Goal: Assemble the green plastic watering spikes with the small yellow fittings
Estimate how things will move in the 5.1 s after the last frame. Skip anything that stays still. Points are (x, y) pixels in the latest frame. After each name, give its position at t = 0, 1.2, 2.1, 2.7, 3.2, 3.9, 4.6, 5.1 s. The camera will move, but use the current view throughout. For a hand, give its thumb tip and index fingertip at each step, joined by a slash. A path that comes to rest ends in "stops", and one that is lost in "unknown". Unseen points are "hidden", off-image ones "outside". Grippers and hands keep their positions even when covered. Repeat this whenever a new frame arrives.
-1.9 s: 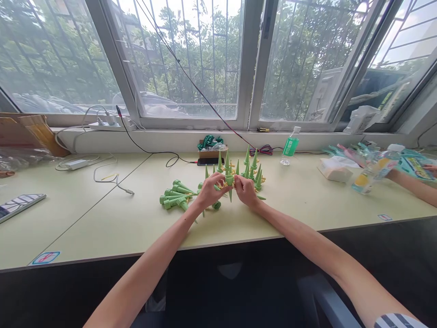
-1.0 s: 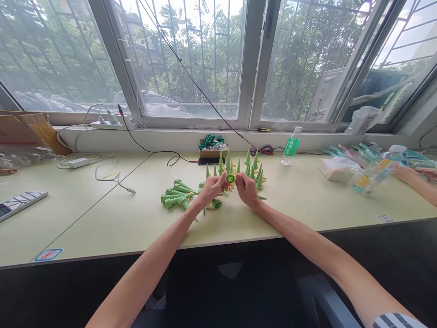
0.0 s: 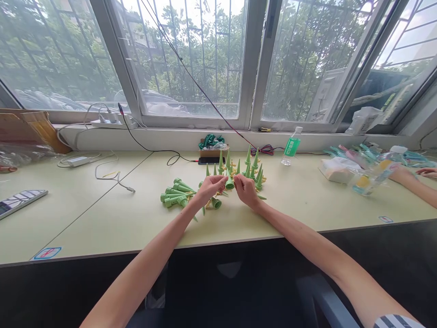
left hand: (229, 177)/(229, 185) (227, 172)/(224, 192) (234, 188)/(231, 183) (232, 178)/(230, 183) (228, 173)/(231, 188) (232, 183)/(226, 190) (233, 187)/(234, 183) (231, 182)/(232, 184)

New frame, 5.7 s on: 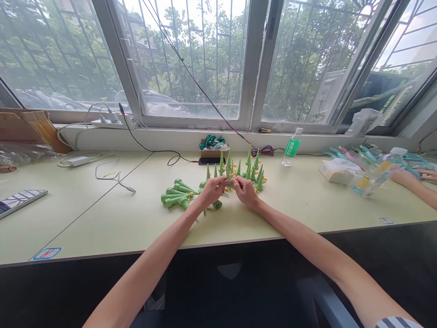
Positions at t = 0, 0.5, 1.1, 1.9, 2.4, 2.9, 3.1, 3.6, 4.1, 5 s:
right hand: (233, 179)/(240, 188) (231, 182)/(238, 190) (228, 188)/(234, 196) (227, 190)/(233, 196) (226, 188)/(233, 194) (226, 187)/(232, 190) (226, 187)/(231, 190) (226, 187)/(232, 191) stops

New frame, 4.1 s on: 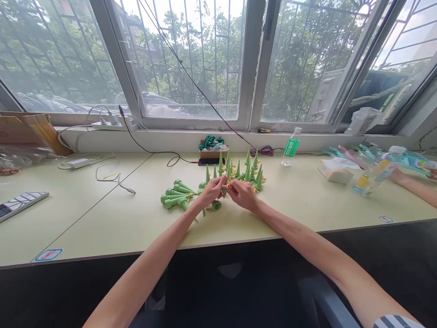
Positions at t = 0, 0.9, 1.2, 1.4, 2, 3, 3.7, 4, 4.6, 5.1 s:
green plastic watering spike: (223, 188) (223, 187) (223, 187) (223, 187) (223, 186) (223, 178) (216, 174) (221, 183) (222, 184) (224, 188)
left hand: (228, 177)/(225, 189) (230, 179)/(228, 187) (230, 179)/(228, 187) (230, 179)/(228, 187) (229, 178)/(227, 186) (227, 179)/(223, 182) (220, 174)/(218, 178) (225, 178)/(220, 183) (225, 180)/(219, 186) (227, 183)/(220, 188)
right hand: (225, 187)/(230, 191) (225, 189)/(230, 194) (226, 189)/(230, 195) (226, 190)/(230, 196) (226, 187)/(230, 194) (232, 180)/(232, 182) (229, 187)/(224, 187) (229, 190)/(226, 195) (232, 187)/(227, 189) (235, 181)/(230, 183)

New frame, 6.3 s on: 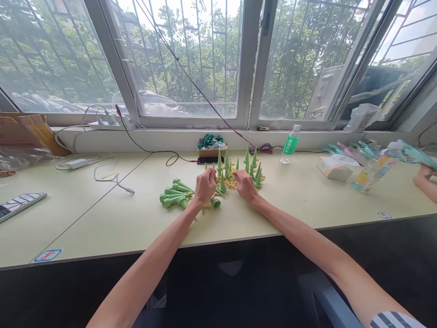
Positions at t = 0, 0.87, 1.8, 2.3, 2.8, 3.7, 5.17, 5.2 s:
small yellow fitting: (232, 173) (232, 170) (228, 175) (226, 177) (226, 178) stops
left hand: (215, 172)/(218, 176) (223, 178)/(222, 180) stops
right hand: (235, 176)/(230, 176) (235, 173)/(230, 173) (230, 177)/(227, 177) (228, 180)/(225, 178) (227, 179)/(226, 178) (226, 181)/(228, 186) stops

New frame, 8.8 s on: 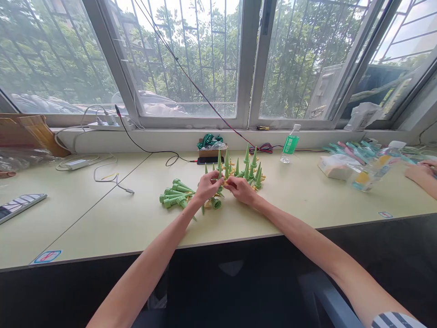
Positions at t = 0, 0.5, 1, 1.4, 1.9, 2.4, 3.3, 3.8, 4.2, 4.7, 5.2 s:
green plastic watering spike: (221, 182) (220, 183) (220, 183) (220, 183) (219, 185) (219, 185) (220, 182) (219, 179) (209, 173) (210, 158) (212, 166)
left hand: (225, 178)/(225, 179) (225, 177)/(225, 180) (225, 178)/(224, 181) (225, 178)/(224, 182) (223, 174)/(224, 182) (226, 176)/(224, 182) (226, 180)/(224, 182) (224, 179)/(224, 181) (214, 169)/(214, 170) (210, 157)/(210, 158) (216, 162)/(213, 166)
right hand: (225, 185)/(229, 189) (225, 185)/(231, 192) (224, 187)/(229, 190) (224, 188)/(230, 191) (225, 187)/(232, 192) (225, 187)/(232, 193) (226, 186)/(231, 193) (222, 187)/(233, 193) (222, 189)/(229, 196) (218, 195)/(225, 200) (218, 195)/(225, 201)

